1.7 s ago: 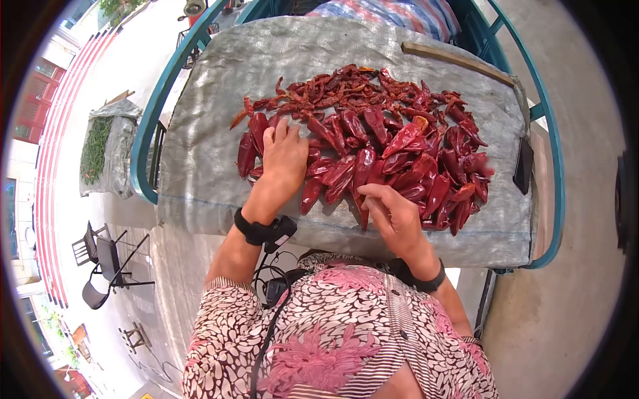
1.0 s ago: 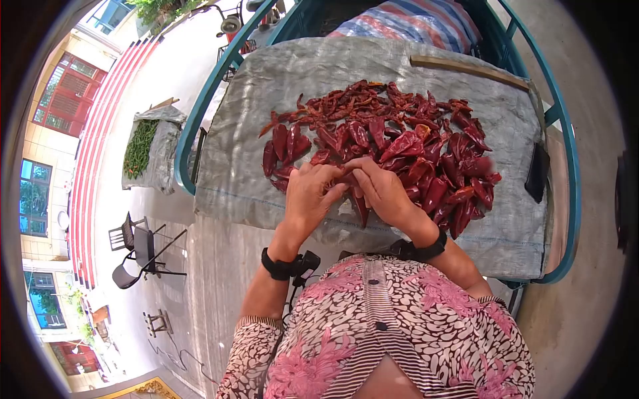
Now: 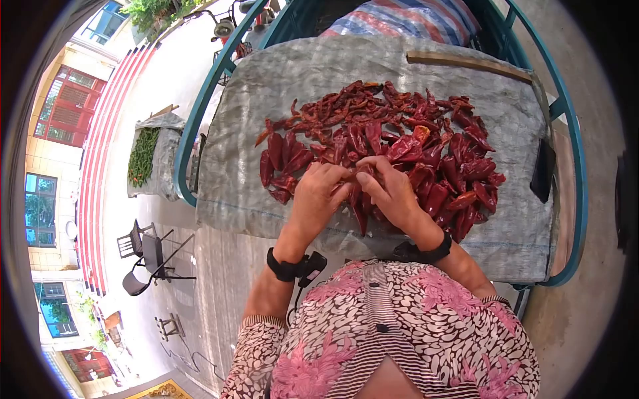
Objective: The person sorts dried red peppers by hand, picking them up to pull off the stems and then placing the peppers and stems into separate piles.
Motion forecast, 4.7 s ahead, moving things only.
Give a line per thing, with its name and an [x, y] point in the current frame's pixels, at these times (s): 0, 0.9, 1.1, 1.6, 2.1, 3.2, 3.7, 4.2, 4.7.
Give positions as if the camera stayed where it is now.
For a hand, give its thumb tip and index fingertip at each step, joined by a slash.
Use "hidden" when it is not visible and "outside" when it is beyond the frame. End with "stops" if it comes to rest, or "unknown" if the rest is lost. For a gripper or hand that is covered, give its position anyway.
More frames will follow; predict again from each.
dried red pepper: [354, 172] [320, 152] [315, 156] stops
dried red pepper: hidden [331, 174] [347, 194] [287, 183] [293, 180] stops
dried red pepper: [316, 203] [316, 203] [316, 203] [316, 203] [318, 194] [313, 193] [335, 197] [303, 188] [303, 188]
left hand: [347, 186]/[345, 174] [325, 164]/[319, 160] [339, 207]/[334, 196] [297, 188]/[290, 181] [318, 174]/[318, 169] [312, 205]/[306, 196] [318, 211]/[317, 200] [362, 161]/[360, 147] [353, 145]/[343, 140]
right hand: [361, 176]/[363, 158] [366, 177]/[369, 158] [358, 186]/[356, 178] [354, 190]/[353, 170] [361, 187]/[359, 169] [363, 206]/[357, 198] [355, 207]/[348, 200] [381, 218]/[374, 209] [381, 208]/[377, 199]

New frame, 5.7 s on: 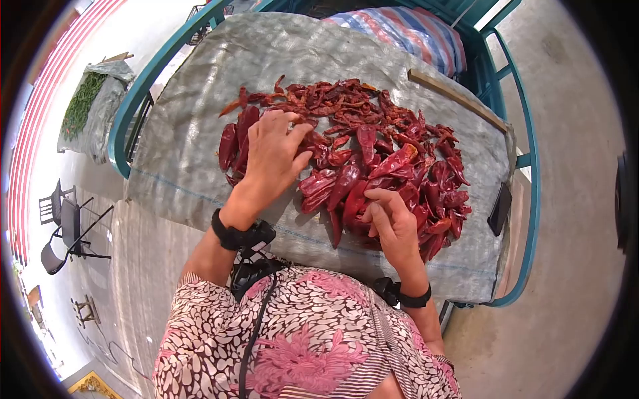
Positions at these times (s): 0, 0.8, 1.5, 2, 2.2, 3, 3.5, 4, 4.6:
broad dried red pepper: [366, 143] [366, 143] [366, 143] [366, 143] [357, 148] [356, 142] [376, 196] [319, 138] [324, 140]
left hand: [303, 157]/[310, 125] [316, 147]/[323, 138] [321, 172]/[331, 160] [328, 152]/[339, 147] [330, 155]/[340, 149] [345, 155]/[350, 135] [350, 205]/[372, 187] [311, 148]/[303, 116] [320, 175]/[315, 160]
right hand: [372, 207]/[367, 193] [383, 208]/[380, 194] [372, 202]/[368, 186] [372, 203]/[368, 190] [374, 202]/[371, 188] [367, 208]/[362, 196] [373, 201]/[380, 192] [399, 196]/[393, 185] [377, 205]/[375, 194]

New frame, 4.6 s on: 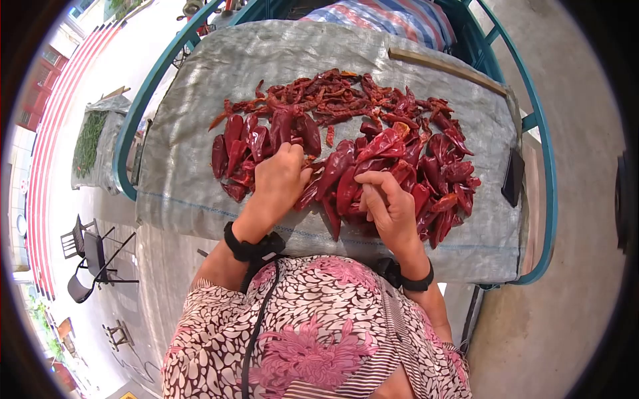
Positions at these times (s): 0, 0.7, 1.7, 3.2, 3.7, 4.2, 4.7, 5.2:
wrinkled dried red pepper: [310, 174] [318, 187] [274, 162] stops
long dried red pepper: [334, 170] [334, 170] [322, 177] [299, 142] [310, 138] stops
dark dried red pepper: hidden hidden [308, 201] [308, 201] [308, 180] [321, 172] stops
left hand: [307, 169]/[299, 154] [318, 209]/[324, 170] [318, 192]/[323, 152] [302, 158]/[296, 133] [299, 191]/[309, 171] [307, 184]/[306, 164] [317, 177]/[331, 162] [306, 167]/[314, 157]
right hand: [364, 188]/[359, 178] [350, 195]/[345, 177] [354, 182]/[354, 177] [353, 179]/[352, 168] [356, 184]/[354, 172] [341, 190]/[341, 172] [362, 183]/[361, 166] [359, 181]/[364, 160]

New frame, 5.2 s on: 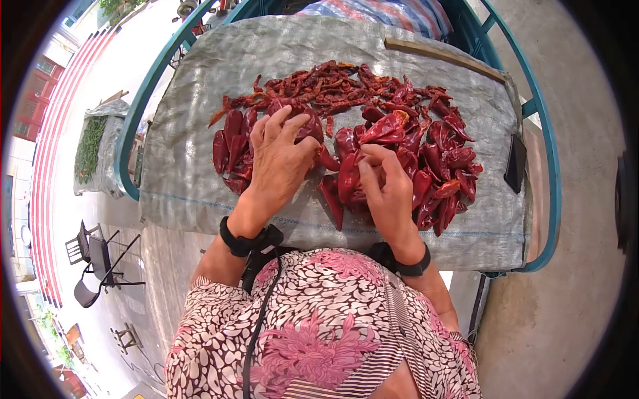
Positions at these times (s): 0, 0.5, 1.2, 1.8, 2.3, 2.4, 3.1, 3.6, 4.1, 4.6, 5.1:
dark dried red pepper: [326, 160] [303, 148] stops
pointed dried red pepper: [332, 202] [322, 191] [326, 190] [328, 171] [334, 166] [334, 166] hidden hidden hidden hidden hidden
glossy dried red pepper: [347, 180] [347, 180] [347, 180] [347, 180] [357, 185] [357, 184] [337, 150] [332, 155] stops
orange-tipped dried red pepper: [385, 128] [385, 128] [385, 128] [385, 128] [385, 128] [385, 128] [404, 121] [410, 117] [399, 110] [379, 113] [399, 108]
left hand: [306, 157]/[314, 147] [278, 133]/[284, 112] [327, 156]/[322, 170] [350, 175]/[338, 161] [375, 200]/[371, 179] [374, 198]/[369, 177] [349, 178]/[342, 154] [360, 186]/[350, 142] [352, 171]/[339, 143] [352, 174]/[339, 155] [353, 173]/[340, 157]
right hand: [360, 168]/[363, 148] [327, 206]/[344, 197] [360, 201]/[360, 192] [391, 206]/[390, 198] [381, 176]/[373, 177] [379, 175]/[373, 176] [352, 136]/[348, 120] [372, 140]/[363, 132] [380, 108]/[385, 92] [359, 125]/[366, 102] [385, 90]/[388, 89]

